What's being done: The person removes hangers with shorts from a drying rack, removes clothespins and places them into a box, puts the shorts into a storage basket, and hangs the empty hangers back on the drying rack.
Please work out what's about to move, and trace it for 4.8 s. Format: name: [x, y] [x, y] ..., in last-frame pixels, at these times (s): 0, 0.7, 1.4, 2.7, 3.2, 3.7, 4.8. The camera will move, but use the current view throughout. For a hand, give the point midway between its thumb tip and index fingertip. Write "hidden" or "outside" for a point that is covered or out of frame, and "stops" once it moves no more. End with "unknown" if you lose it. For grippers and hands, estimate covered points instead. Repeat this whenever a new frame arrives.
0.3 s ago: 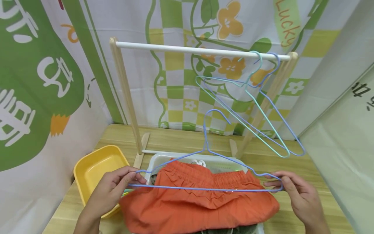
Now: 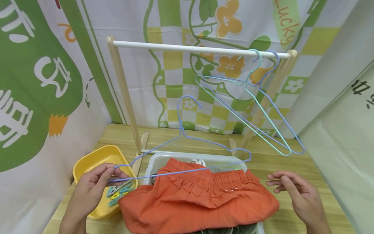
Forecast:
blue wire hanger: [182, 150] [141, 107] [132, 94] stops
orange shorts: [198, 198] [198, 198] [198, 198] [200, 197] [196, 199] [192, 199] [189, 198]
left hand: [122, 170] [92, 152] [86, 141] [159, 198] [175, 208] [183, 208] [180, 210]
right hand: [279, 176] [261, 182] [257, 185] [248, 188] [237, 195] [226, 206] [222, 207]

